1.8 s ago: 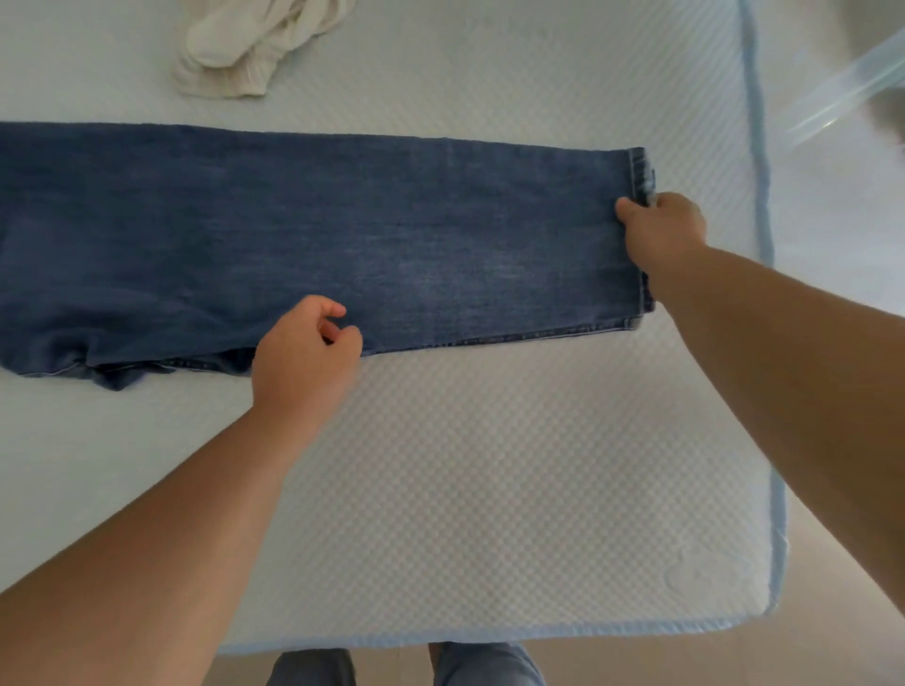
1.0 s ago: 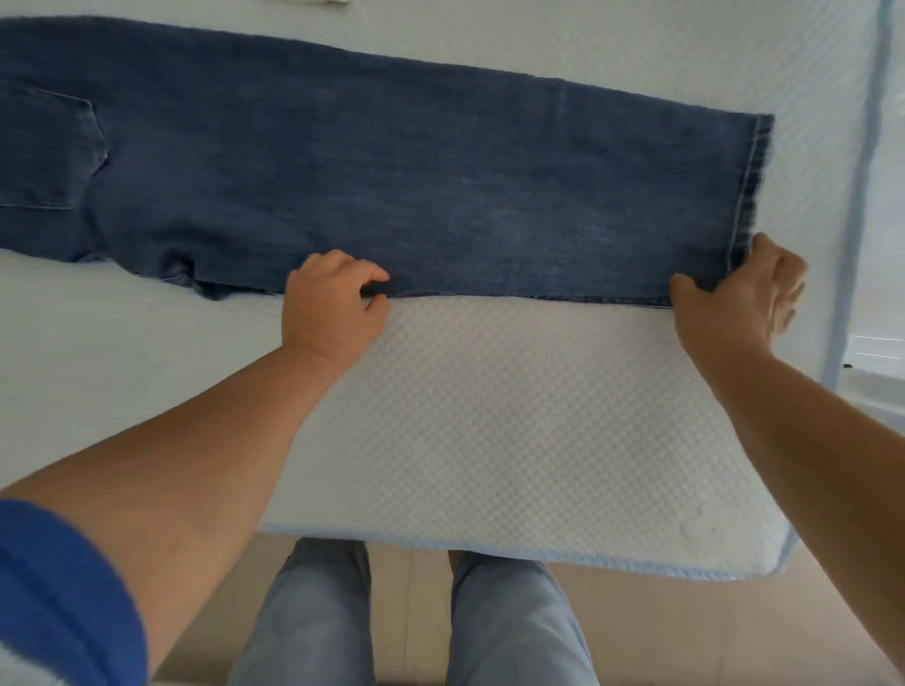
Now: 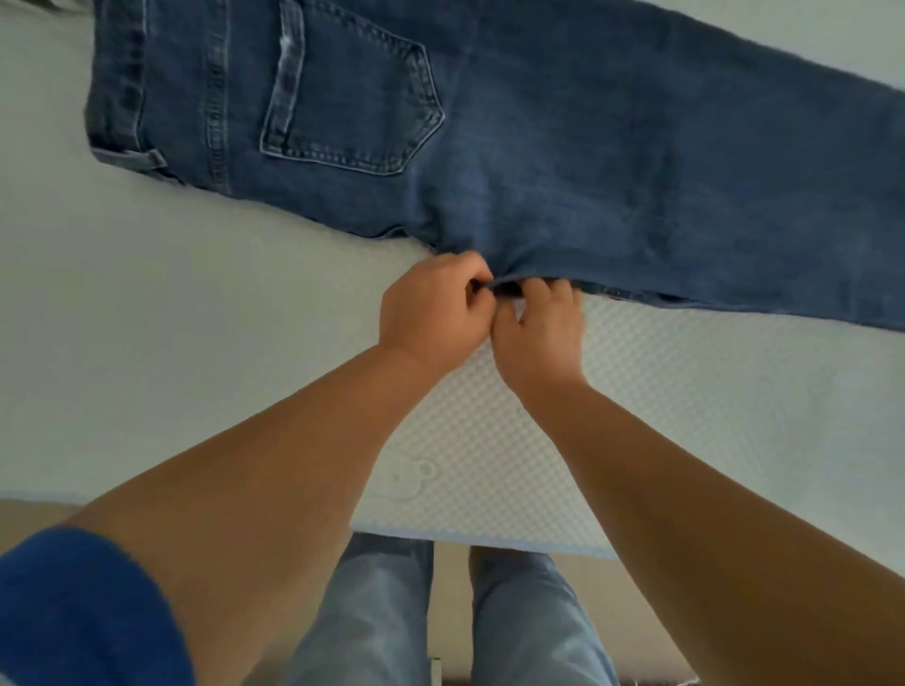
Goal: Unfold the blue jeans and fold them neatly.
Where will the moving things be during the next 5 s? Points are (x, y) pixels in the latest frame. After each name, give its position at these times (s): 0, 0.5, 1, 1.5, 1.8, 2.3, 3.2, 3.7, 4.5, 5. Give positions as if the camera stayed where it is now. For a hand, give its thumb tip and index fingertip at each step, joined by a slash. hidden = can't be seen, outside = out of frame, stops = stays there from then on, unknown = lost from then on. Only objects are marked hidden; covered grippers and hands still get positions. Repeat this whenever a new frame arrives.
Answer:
blue jeans: (608, 163) (588, 157) (524, 149) (516, 138) (514, 124) (533, 123) (531, 128) (496, 127) (547, 90) (693, 165)
left hand: (487, 285)/(486, 285) (407, 270)/(406, 292) (220, 98)/(205, 96) (204, 179)/(209, 238) (403, 272)/(426, 210) (461, 161)/(418, 187) (472, 186)/(427, 205) (375, 155)/(372, 164) (444, 123)/(436, 53) (509, 264)/(526, 177)
right hand: (503, 297)/(499, 288) (478, 328)/(482, 330) (439, 297)/(455, 210) (466, 281)/(451, 242) (465, 249)/(453, 230) (516, 246)/(544, 234) (521, 194)/(527, 208) (431, 247)/(458, 179) (419, 241)/(440, 175) (558, 319)/(572, 261)

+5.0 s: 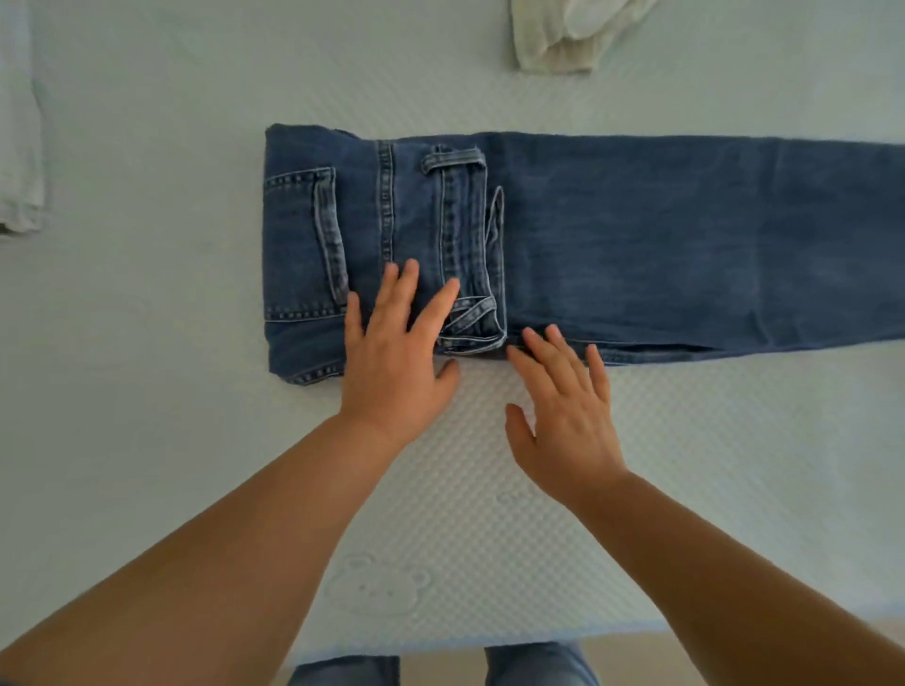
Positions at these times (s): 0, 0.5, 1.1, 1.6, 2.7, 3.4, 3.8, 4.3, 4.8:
blue jeans: (594, 240) (602, 244) (597, 248) (627, 246) (491, 254) (544, 208) (401, 260) (396, 246) (363, 300)
left hand: (452, 359)/(446, 280) (534, 334)/(507, 281) (555, 358)/(544, 333) (553, 341)/(553, 334) (600, 292)/(579, 223) (610, 243)/(601, 238) (317, 222)/(348, 243) (287, 262)/(256, 260) (263, 367)/(245, 341)
right hand: (510, 403)/(509, 345) (634, 368)/(636, 344) (854, 304)/(835, 311) (848, 256)/(859, 249) (732, 321)/(727, 325) (730, 295)/(776, 282) (262, 395)/(277, 338) (411, 349)/(443, 307) (409, 341)/(440, 328)

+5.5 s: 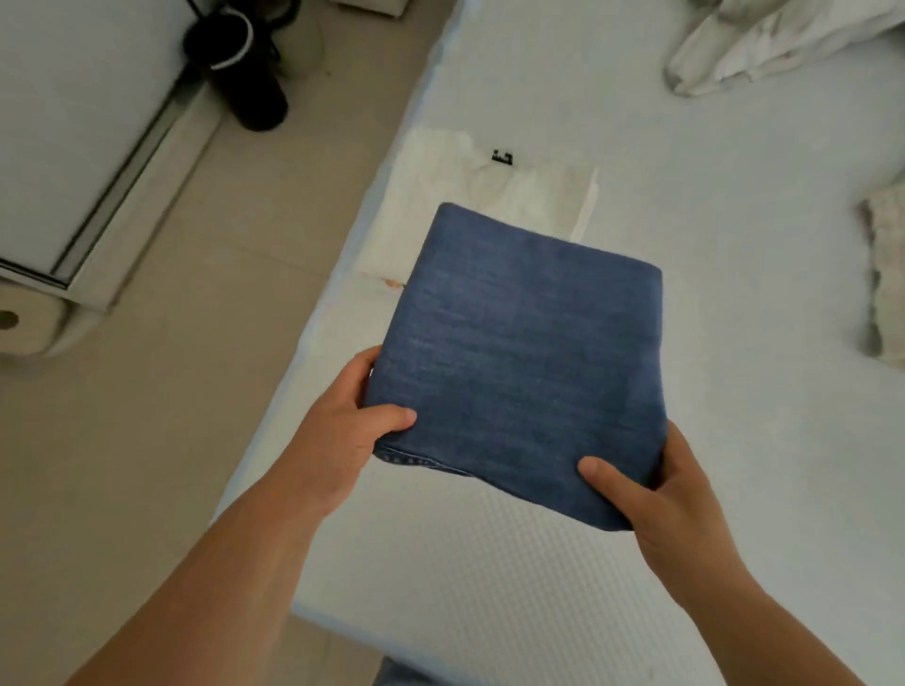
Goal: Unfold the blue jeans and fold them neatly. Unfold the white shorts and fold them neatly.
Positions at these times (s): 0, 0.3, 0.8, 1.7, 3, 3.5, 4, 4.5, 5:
blue jeans: (526, 361) (434, 233) (464, 213) (474, 199) stops
off-white shorts: (889, 269) (889, 269) (889, 269) (889, 269) outside outside outside outside outside
left hand: (408, 417)/(411, 352) (351, 271)/(357, 214) (391, 239)/(380, 224) (525, 508)/(525, 500) outside unknown
right hand: (578, 460)/(611, 418) (466, 284)/(497, 257) (488, 256)/(539, 232) (754, 623)/(746, 610) outside unknown

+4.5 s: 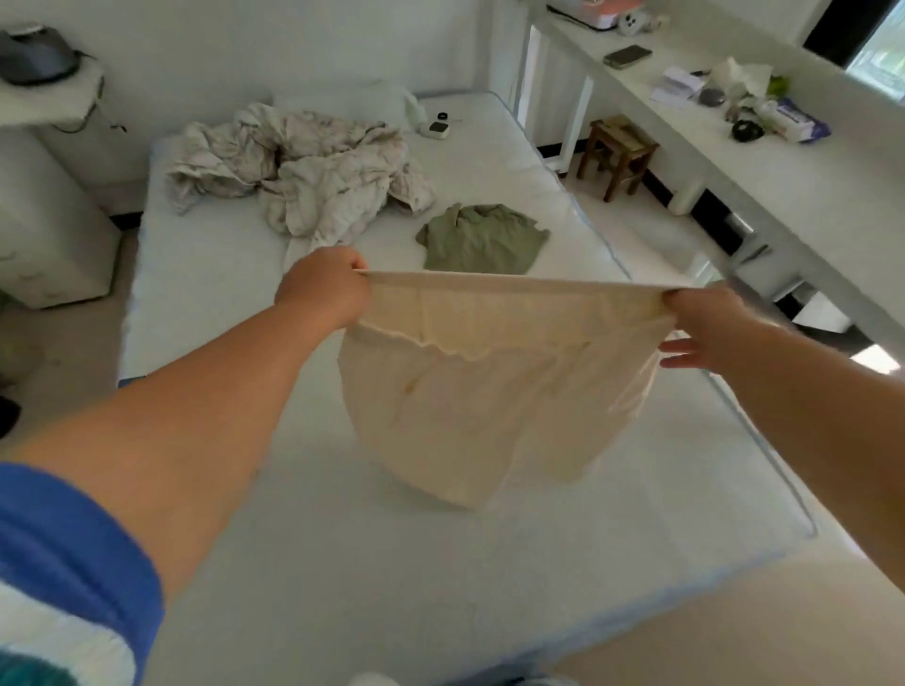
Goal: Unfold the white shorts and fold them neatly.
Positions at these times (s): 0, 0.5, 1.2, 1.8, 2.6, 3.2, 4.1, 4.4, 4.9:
off-white shorts: (495, 382) (486, 377) (581, 374) (635, 354) (467, 498) (458, 469) (439, 467) (439, 460) (439, 450)
left hand: (350, 281)/(376, 281) (382, 291)/(378, 292) (517, 302)/(526, 288) (652, 372)/(658, 361) (323, 600)/(310, 588) (344, 588)/(339, 591) (333, 602)/(330, 604) (320, 571)/(317, 570) (297, 495)/(294, 494)
right hand: (657, 306)/(654, 308) (584, 280)/(585, 280) (759, 261)/(738, 251) (754, 188)/(755, 192) (294, 464)/(307, 437) (499, 591)/(498, 573) (555, 573)/(555, 571) (565, 560)/(562, 558) (530, 457)/(529, 456)

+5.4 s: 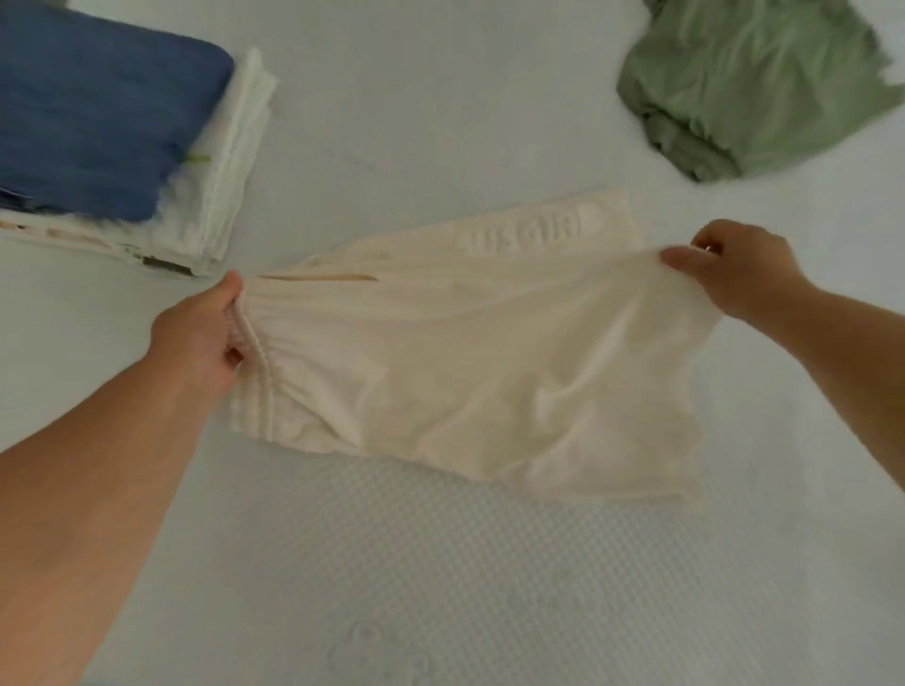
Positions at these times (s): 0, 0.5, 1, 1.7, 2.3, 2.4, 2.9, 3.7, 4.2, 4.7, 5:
off-white shorts: (488, 361) (475, 343) (472, 340) (605, 436) outside (498, 675) (510, 584) (544, 589) (546, 591) (570, 625) (579, 651)
left hand: (247, 273)/(244, 288) (260, 259)/(255, 278) (301, 276)/(293, 283) (48, 521)/(169, 335) (199, 650)/(214, 610) (272, 544)/(277, 509) (410, 464)/(401, 416) (611, 487)/(608, 481) (638, 459)/(625, 465) (689, 535)/(690, 533) (724, 588)/(706, 595)
right hand: (662, 250)/(685, 264) (621, 175)/(632, 159) (604, 186)/(616, 181) outside outside (780, 595)/(776, 582) (709, 500)/(718, 489) (706, 523)/(705, 507) (704, 551)/(708, 546) (707, 564)/(701, 552) (714, 601)/(707, 587)

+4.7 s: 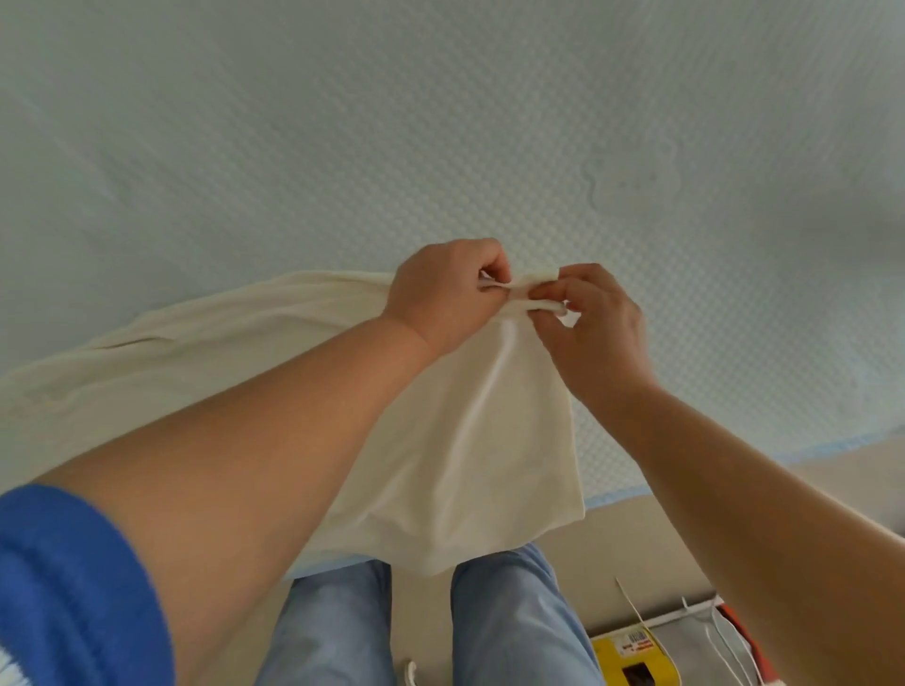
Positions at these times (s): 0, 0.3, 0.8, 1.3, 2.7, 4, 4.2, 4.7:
off-white shorts: (396, 424) (396, 446) (401, 426) (356, 436) (256, 493) (259, 304) (267, 285) (226, 297)
left hand: (503, 283)/(506, 280) (535, 323)/(517, 338) (537, 226)/(542, 217) (389, 287)/(410, 284) (63, 440)/outside outside outside (327, 472)/(319, 426)
right hand: (534, 306)/(530, 296) (543, 340)/(535, 329) (532, 313)/(523, 309) (544, 291)/(538, 280) (656, 265)/(649, 225) (447, 58)/(439, 27) (442, 61)/(450, 32) (490, 374)/(504, 366)

